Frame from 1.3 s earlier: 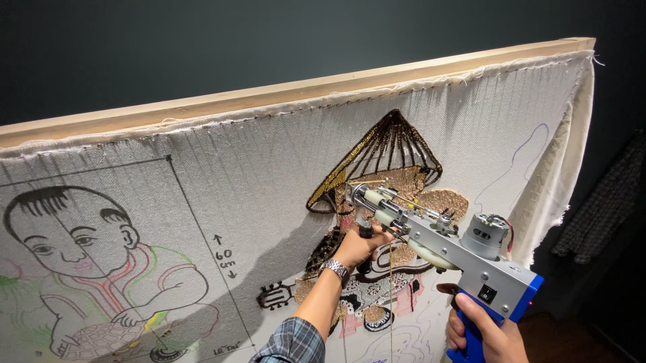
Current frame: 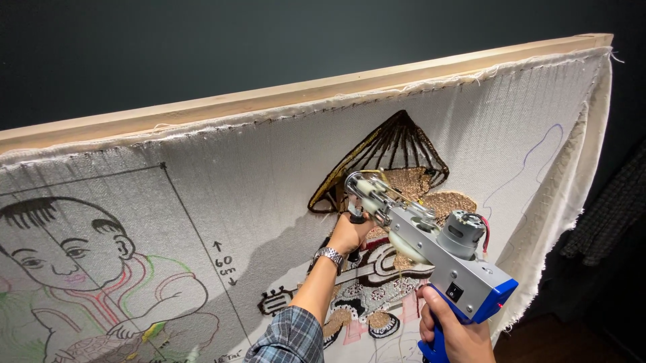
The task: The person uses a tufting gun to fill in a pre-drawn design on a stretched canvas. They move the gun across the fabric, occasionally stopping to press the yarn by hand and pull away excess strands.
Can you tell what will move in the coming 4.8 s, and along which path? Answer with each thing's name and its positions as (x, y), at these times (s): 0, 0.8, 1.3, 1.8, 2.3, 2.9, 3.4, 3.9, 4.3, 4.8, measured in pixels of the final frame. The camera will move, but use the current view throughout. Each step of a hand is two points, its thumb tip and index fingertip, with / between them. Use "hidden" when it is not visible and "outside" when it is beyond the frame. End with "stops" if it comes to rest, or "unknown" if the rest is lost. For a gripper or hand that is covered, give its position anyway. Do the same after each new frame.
silver and blue tufting gun: (436, 252) (434, 250) (436, 250) (443, 251) (485, 265) (463, 264) (451, 261) (430, 254) stops
left hand: (377, 221)/(370, 230) (375, 219)/(368, 224) (376, 217)/(371, 223) (380, 219)/(372, 223) (401, 233)/(391, 222) (396, 244)/(392, 243) (389, 241)/(382, 242) (377, 229)/(365, 211) (376, 228)/(372, 233) (375, 226)/(370, 230)
right hand: (427, 292)/(425, 293) (424, 292)/(425, 291) (425, 291)/(424, 292) (433, 294)/(430, 290) (488, 317)/(480, 298) (466, 313)/(450, 303) (452, 307)/(437, 299) (423, 296)/(416, 300) stops

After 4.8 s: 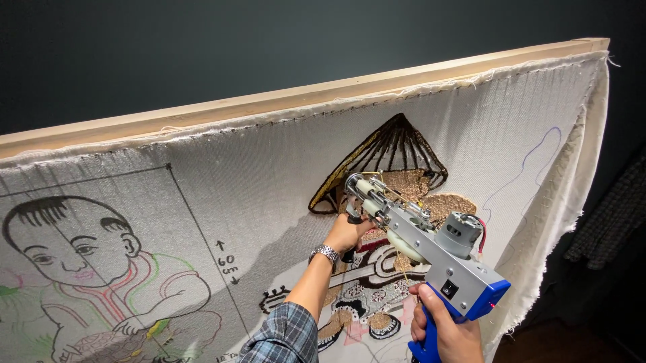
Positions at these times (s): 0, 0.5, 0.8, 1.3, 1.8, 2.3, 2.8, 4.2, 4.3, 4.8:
silver and blue tufting gun: (431, 248) (433, 247) (438, 245) (439, 246) (443, 245) (478, 256) (493, 267) (475, 279) (461, 277) (395, 287)
left hand: (376, 222)/(371, 227) (377, 220)/(368, 222) (379, 215)/(369, 217) (383, 213)/(370, 213) (380, 214)/(373, 215) (402, 226)/(394, 226) (379, 221)/(370, 214) (377, 244)/(370, 232) (384, 264)/(377, 247) (340, 307)/(325, 290)
right hand: (423, 288)/(415, 292) (425, 287)/(420, 290) (428, 286)/(422, 291) (430, 285)/(425, 290) (434, 286)/(424, 286) (484, 306)/(459, 296) (496, 314)/(472, 304) (487, 332)/(474, 317) (482, 327)/(470, 311) (438, 329)/(430, 324)

